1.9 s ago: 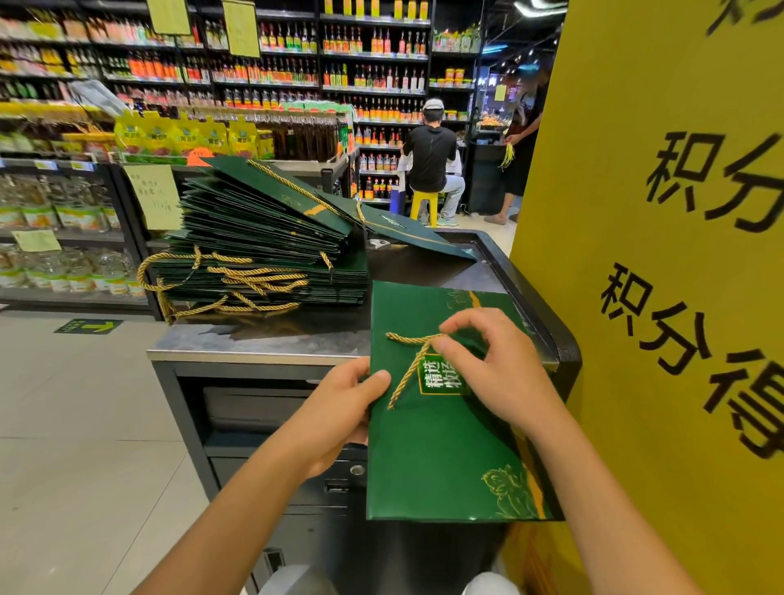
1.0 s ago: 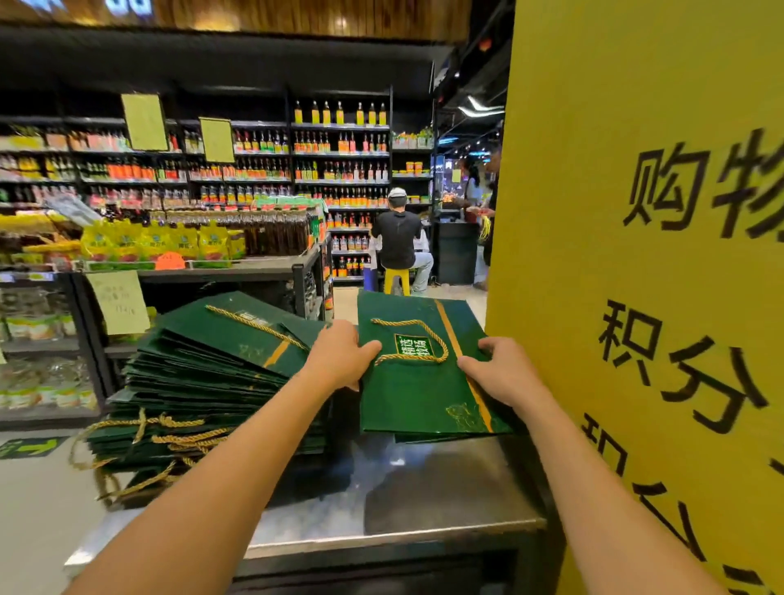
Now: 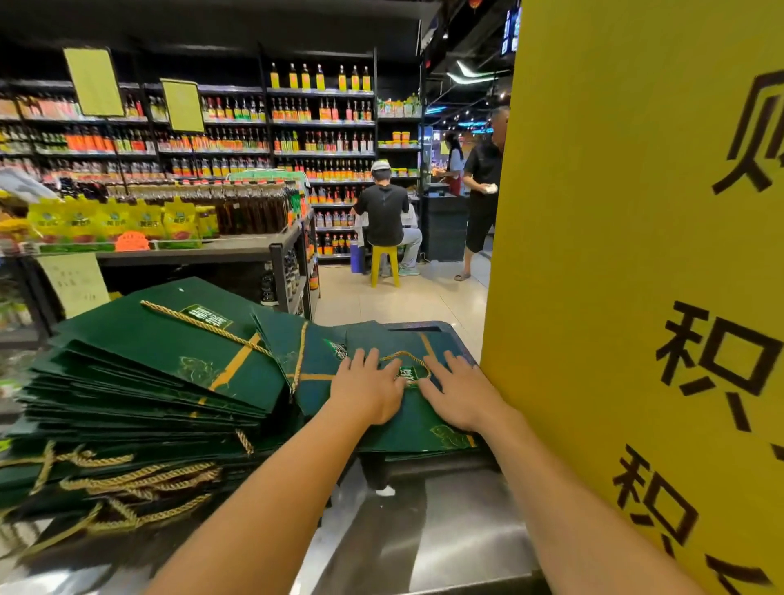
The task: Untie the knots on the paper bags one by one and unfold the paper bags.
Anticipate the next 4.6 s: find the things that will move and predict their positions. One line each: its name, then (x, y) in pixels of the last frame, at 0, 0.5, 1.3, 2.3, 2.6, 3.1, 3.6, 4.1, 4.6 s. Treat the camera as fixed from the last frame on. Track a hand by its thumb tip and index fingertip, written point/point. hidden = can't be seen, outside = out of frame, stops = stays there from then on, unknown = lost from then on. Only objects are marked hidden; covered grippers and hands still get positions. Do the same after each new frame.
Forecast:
green paper bag with gold rope handles: (414, 393) (405, 397) (396, 391) (422, 438) stops
green paper bag with gold rope handles: (309, 356) (309, 356) (309, 356) (261, 339) (157, 336) hidden outside outside outside
left hand: (399, 374)/(394, 352) (400, 380)/(389, 363) (293, 331)/(244, 330) (226, 272)/(218, 265) (152, 246)/(136, 233) (139, 343)/(108, 348) (258, 567)/(288, 577) outside outside/(309, 588)
right hand: (421, 377)/(427, 353) (419, 380)/(425, 359) (387, 384)/(396, 365) (388, 383)/(399, 361) (393, 392)/(403, 369) (419, 368)/(393, 370) (476, 495)/(484, 460) (465, 520)/(470, 455) (461, 505)/(457, 511)

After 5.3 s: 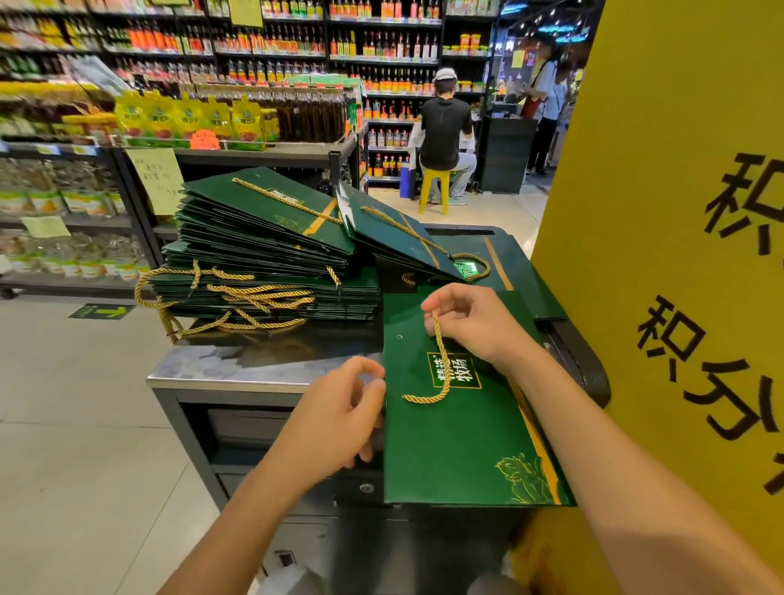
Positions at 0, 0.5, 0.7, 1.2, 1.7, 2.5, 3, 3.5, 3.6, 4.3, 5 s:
left hand: (377, 379)/(386, 375) (375, 348)/(381, 321) (381, 350)/(388, 333) (385, 346)/(390, 331) (387, 344)/(391, 326) (395, 334)/(402, 314) (388, 325)/(400, 322) (377, 328)/(380, 328) (358, 322)/(363, 321) (404, 352)/(358, 316) (397, 352)/(382, 346)
right hand: (436, 328)/(427, 315) (426, 317)/(426, 314) (410, 313)/(413, 311) (415, 324)/(423, 315) (411, 322)/(416, 314) (421, 329)/(390, 315) (413, 326)/(388, 318) (427, 333)/(388, 318) (431, 332)/(390, 317) (415, 338)/(401, 313) (496, 354)/(533, 333)

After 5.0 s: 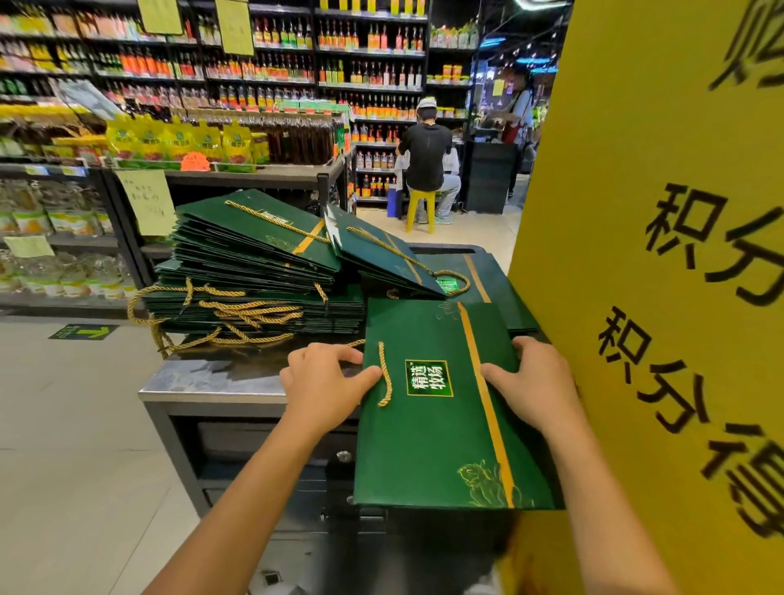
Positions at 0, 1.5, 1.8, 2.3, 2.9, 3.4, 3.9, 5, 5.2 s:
green paper bag with gold rope handles: (447, 399) (452, 395) (451, 376) (442, 377) (434, 370) (426, 371) (432, 372) (424, 359) (431, 335)
left hand: (382, 362)/(367, 358) (368, 368)/(371, 364) (377, 345)/(375, 351) (367, 342)/(368, 341) (359, 340)/(358, 338) (357, 339)/(359, 338) (367, 350)/(371, 335) (357, 339)/(358, 326) (354, 323)/(357, 318)
right hand: (475, 363)/(509, 343) (505, 396)/(492, 381) (496, 391)/(486, 371) (368, 323)/(387, 336) (373, 322)/(374, 326) (408, 326)/(408, 325) (378, 377)/(378, 379) (494, 338)/(500, 342) (512, 320)/(520, 314)

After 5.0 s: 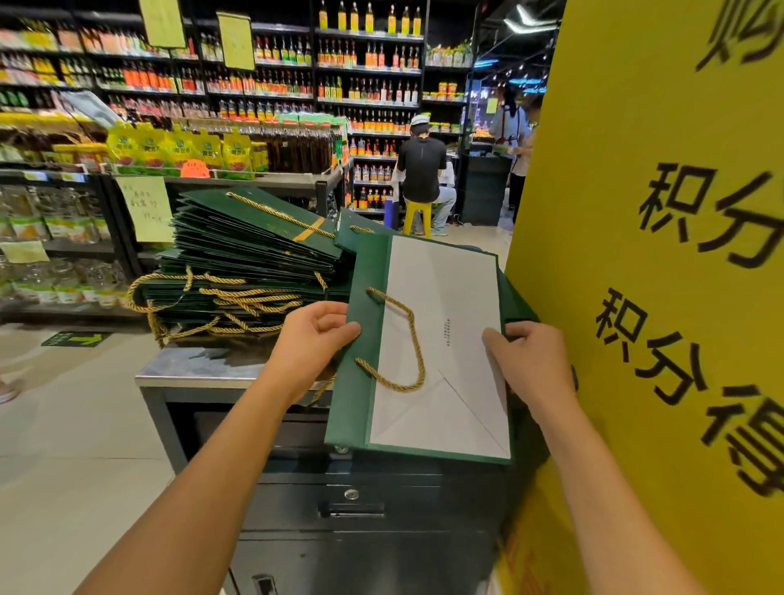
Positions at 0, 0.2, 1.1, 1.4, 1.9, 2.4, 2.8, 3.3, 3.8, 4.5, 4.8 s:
green paper bag with gold rope handles: (423, 346) (430, 319) (431, 357) (428, 375) (421, 375) (420, 383) (422, 380) (422, 386) (421, 385) (418, 378) (419, 366)
left hand: (356, 325)/(358, 313) (354, 307)/(357, 303) (358, 322)/(356, 309) (366, 331)/(367, 322) (352, 335)/(370, 313) (347, 340)/(363, 328) (349, 337)/(364, 325) (347, 339)/(364, 331) (357, 343)/(366, 326) (361, 349)/(364, 316) (354, 338)/(345, 306)
right hand: (493, 324)/(498, 330) (511, 304)/(517, 298) (493, 347)/(495, 332) (434, 324)/(438, 320) (358, 316)/(371, 326) (400, 319)/(407, 339) (407, 329)/(402, 341) (407, 336)/(409, 341) (365, 391)/(365, 379) (429, 330)/(430, 326) (468, 364)/(481, 342)

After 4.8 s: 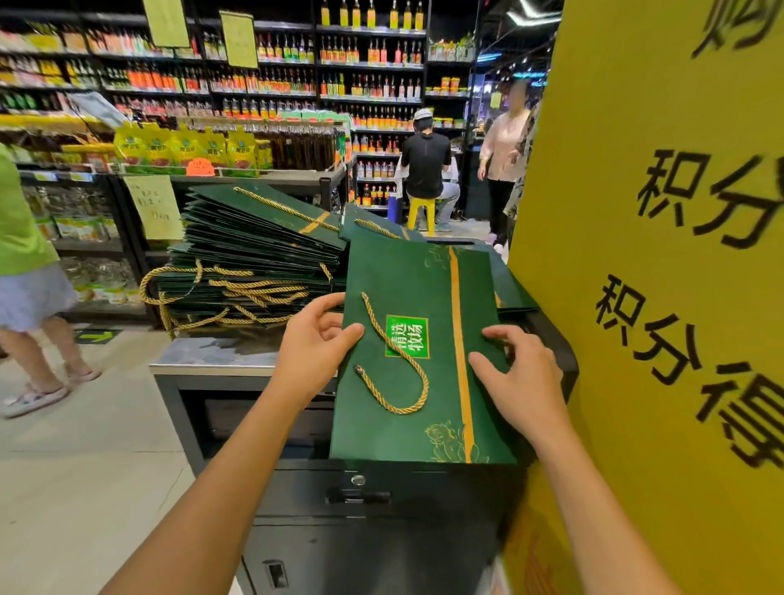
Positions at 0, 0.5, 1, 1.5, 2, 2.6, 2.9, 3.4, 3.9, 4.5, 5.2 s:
green paper bag with gold rope handles: (423, 353) (433, 339) (451, 255) (450, 258) (455, 273) (450, 268) (453, 265) (466, 268) stops
green paper bag with gold rope handles: (377, 224) (377, 224) (377, 224) (377, 224) (377, 224) (377, 224) (377, 224) (377, 224) (400, 135) (409, 84) (386, 95)
left hand: (359, 327)/(350, 296) (373, 359)/(386, 296) (417, 255)/(408, 230) (423, 246)/(421, 250) (448, 280)/(443, 261) (435, 264)/(427, 270) (375, 223)/(370, 227) (364, 234)/(333, 228) (370, 218)/(349, 222) (359, 192)/(358, 193) (341, 211)/(336, 208)
right hand: (471, 352)/(484, 331) (483, 346)/(498, 307) (490, 256)/(504, 240) (486, 261)/(488, 260) (458, 277)/(462, 265) (464, 269)/(465, 279) (433, 263)/(440, 263) (429, 276)/(437, 265) (431, 272)/(439, 262) (437, 267)/(442, 260) (425, 263)/(430, 251)

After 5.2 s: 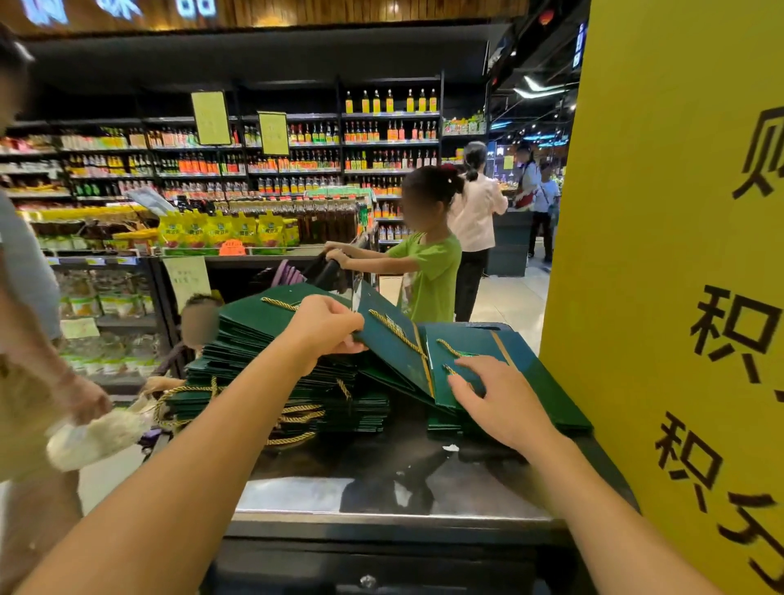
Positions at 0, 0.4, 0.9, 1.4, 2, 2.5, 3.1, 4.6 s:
green paper bag with gold rope handles: (394, 340) (388, 340) (377, 342) (377, 363) (407, 396) (476, 415) (515, 378) (424, 372)
left hand: (358, 325)/(353, 325) (374, 341)/(347, 329) (345, 370)/(323, 328) (339, 379)/(317, 337) (323, 367)/(309, 330) (325, 365)/(302, 331) (324, 374)/(306, 339) (382, 418)/(369, 361)
right hand: (449, 376)/(454, 358) (412, 390)/(416, 365) (408, 393)/(408, 374) (417, 428)/(409, 397) (469, 462)/(463, 414) (553, 459)/(534, 465) (609, 420)/(595, 402) (472, 456)/(469, 397)

